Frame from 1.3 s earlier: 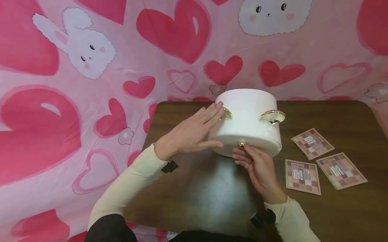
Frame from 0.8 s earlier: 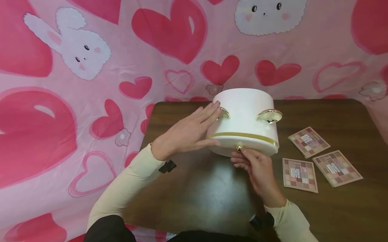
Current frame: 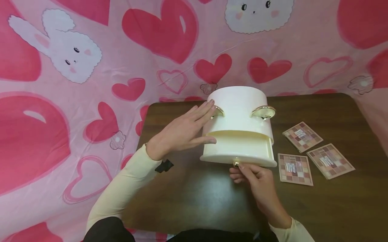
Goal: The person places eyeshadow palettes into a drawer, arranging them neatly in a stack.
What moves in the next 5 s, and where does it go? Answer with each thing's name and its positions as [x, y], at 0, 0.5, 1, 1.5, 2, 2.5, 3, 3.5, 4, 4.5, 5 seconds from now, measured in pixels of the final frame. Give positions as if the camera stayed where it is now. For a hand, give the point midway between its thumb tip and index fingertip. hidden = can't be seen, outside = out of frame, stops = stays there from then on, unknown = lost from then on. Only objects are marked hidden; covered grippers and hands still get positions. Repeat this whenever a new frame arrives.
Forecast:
white drawer with gold knob: [238, 149] [239, 153] [238, 157] stops
right hand: [237, 167] [238, 179] [237, 187] [237, 188] [241, 190] [262, 193] [288, 181] [297, 179] [296, 181] [297, 181] [304, 177]

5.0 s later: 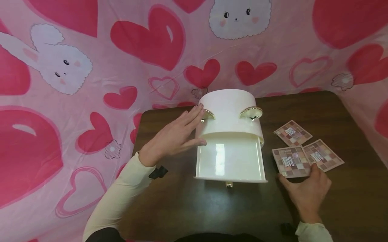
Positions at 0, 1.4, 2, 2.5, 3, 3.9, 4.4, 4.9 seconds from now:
square eyeshadow palette: [292, 162] [292, 153] [270, 153] [242, 155] [217, 158] [213, 161] [216, 164] [216, 164]
right hand: [296, 174] [306, 166] [285, 164] [255, 160] [227, 158] [219, 161] [223, 159] [255, 156]

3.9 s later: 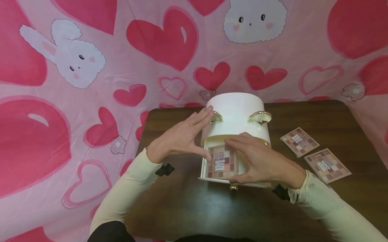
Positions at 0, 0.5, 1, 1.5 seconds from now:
right hand: [227, 162] [232, 161] [263, 160] [300, 159]

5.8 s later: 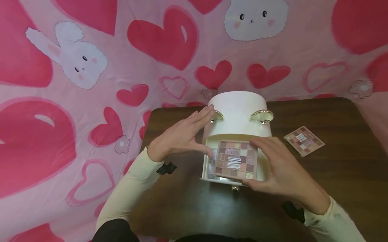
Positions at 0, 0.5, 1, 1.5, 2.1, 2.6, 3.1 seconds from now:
square eyeshadow palette: [236, 161] [224, 162] [222, 162] [223, 164] stops
right hand: [247, 163] [231, 161] [231, 163] [231, 164] [237, 162] [281, 148] [312, 146]

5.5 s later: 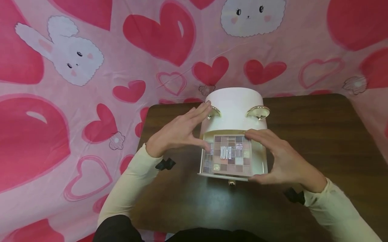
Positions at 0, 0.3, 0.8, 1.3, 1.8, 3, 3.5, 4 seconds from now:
white drawer with gold knob: [234, 156] [234, 156] [234, 156] [234, 156] [234, 156] [235, 155] [236, 151] [235, 140]
square eyeshadow palette: [232, 155] [222, 155] [219, 156] [220, 157] [221, 155] [221, 155] [221, 155] hidden
right hand: [249, 159] [238, 157] [231, 157] [230, 156] [236, 159] [234, 191] [235, 185] [233, 151]

